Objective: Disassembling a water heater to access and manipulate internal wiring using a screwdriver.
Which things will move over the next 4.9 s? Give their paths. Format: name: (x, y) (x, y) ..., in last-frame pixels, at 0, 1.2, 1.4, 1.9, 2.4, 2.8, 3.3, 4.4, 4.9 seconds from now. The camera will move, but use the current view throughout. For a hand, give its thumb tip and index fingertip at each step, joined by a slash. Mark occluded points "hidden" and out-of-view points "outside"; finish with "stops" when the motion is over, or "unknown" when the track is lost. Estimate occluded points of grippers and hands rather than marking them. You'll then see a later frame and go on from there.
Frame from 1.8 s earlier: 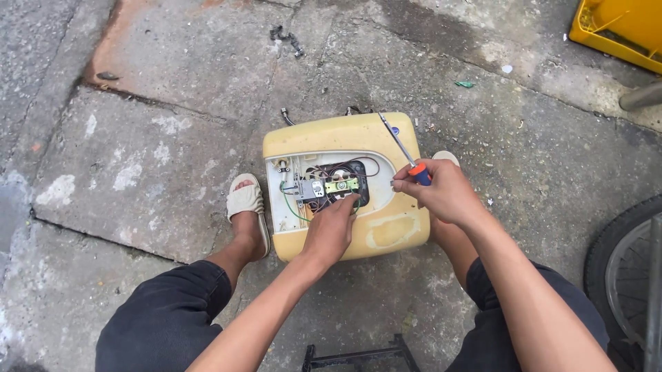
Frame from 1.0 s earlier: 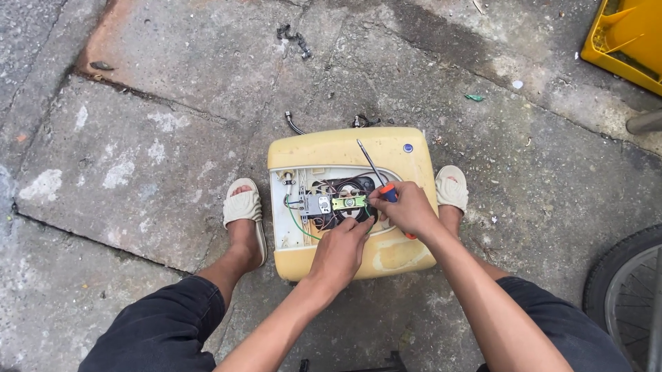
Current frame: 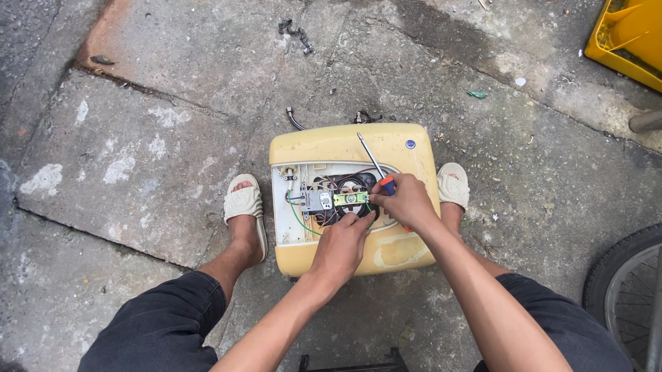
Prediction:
orange and blue screwdriver: (385, 179) (387, 178) (385, 178) (385, 179) (382, 180) (387, 184) (376, 191) (471, 177) outside
right hand: (375, 199)/(375, 194) (374, 198)/(378, 193) (373, 196)/(376, 191) (374, 198)/(376, 191) (379, 198)/(377, 191) (378, 195)/(375, 187) (376, 202)/(371, 192) (432, 174)/(436, 159) outside

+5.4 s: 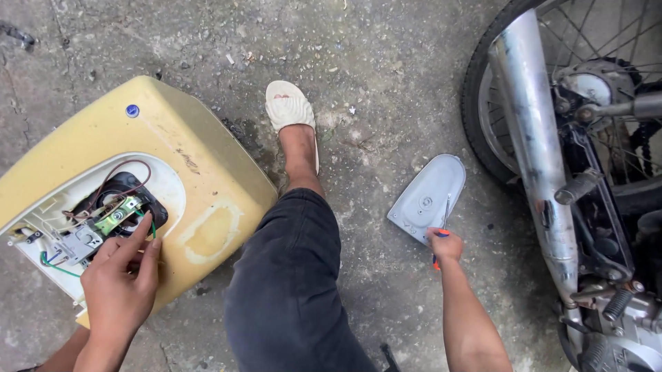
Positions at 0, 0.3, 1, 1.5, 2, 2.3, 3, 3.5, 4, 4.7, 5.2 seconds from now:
orange and blue screwdriver: (441, 232) (427, 228) (425, 224) (435, 226) (425, 228) (424, 227) (455, 207) outside outside outside outside
green wire: (70, 274) (73, 270) (75, 269) (74, 269) (75, 269) (72, 270) (68, 288) (127, 281) stops
left hand: (156, 245)/(149, 219) (154, 245)/(147, 219) (154, 243)/(146, 219) (150, 245)/(141, 219) (151, 245)/(142, 219) (152, 245)/(144, 219) (150, 243)/(135, 229) outside outside outside outside
right hand: (427, 232)/(430, 231) (414, 232)/(417, 232) (414, 227)/(420, 233) (423, 228)/(424, 234) (415, 234)/(417, 233) (413, 232)/(416, 234) (429, 203)/(434, 201) outside outside outside outside

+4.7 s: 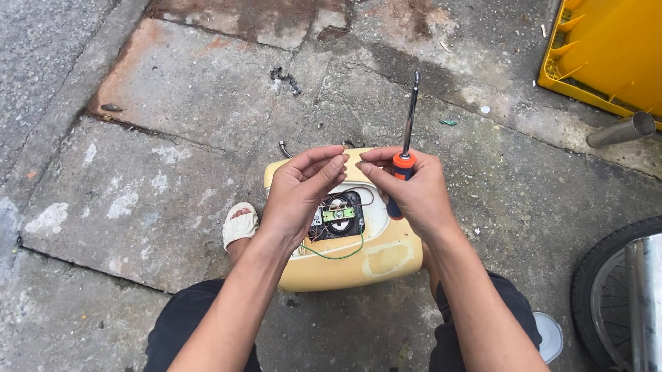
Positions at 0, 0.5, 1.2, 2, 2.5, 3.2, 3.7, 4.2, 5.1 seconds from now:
orange and blue screwdriver: (404, 156) (415, 154) (413, 157) (411, 166) (411, 173) (491, 186) (403, 213) (366, 216) (363, 205)
small metal nut with washer: (360, 160) (368, 155) (368, 158) (364, 156) (361, 154) (312, 182) hidden hidden hidden
left hand: (342, 159)/(342, 147) (369, 161)/(365, 148) (369, 164)/(365, 156) (362, 160)/(357, 151) (360, 159)/(356, 148) (310, 187)/(307, 178) (315, 187)/(321, 180) (287, 194)/(295, 187) (285, 196)/(292, 189)
right hand: (364, 173)/(366, 161) (374, 163)/(376, 152) (371, 164)/(368, 156) (372, 171)/(369, 154) (372, 175)/(367, 161) (461, 183)/(451, 181) (390, 223)/(386, 216) (373, 225)/(368, 219) (366, 221)/(373, 207)

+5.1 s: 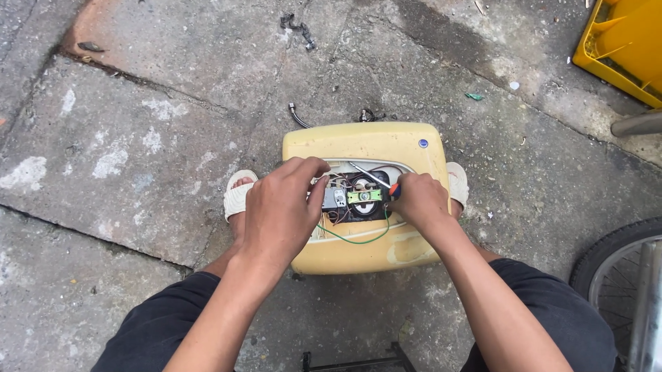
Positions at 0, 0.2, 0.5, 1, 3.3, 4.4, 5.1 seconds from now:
orange and blue screwdriver: (391, 188) (398, 186) (390, 197) (385, 200) hidden (505, 114) (486, 103)
small metal nut with washer: hidden hidden hidden hidden hidden (453, 113) (425, 99)
left hand: (320, 180)/(328, 172) (319, 180)/(328, 173) (324, 180)/(332, 173) (326, 180)/(333, 171) (293, 32)/(293, 26) (444, 120)/(432, 94) (418, 102)/(399, 91)
right hand: (394, 206)/(401, 191) (394, 206)/(401, 195) (393, 211)/(389, 202) (391, 214)/(390, 204) (572, 157)/(551, 176) (463, 116)/(458, 112) (435, 101)/(432, 98)

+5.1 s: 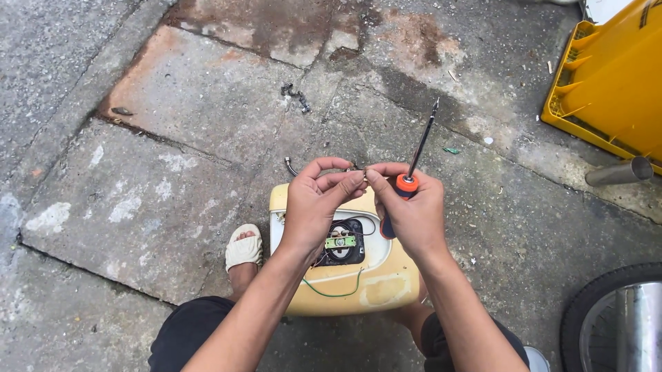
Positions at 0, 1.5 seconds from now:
orange and blue screwdriver: (409, 180) (418, 198)
right hand: (370, 177)/(368, 174) (375, 196)/(373, 184)

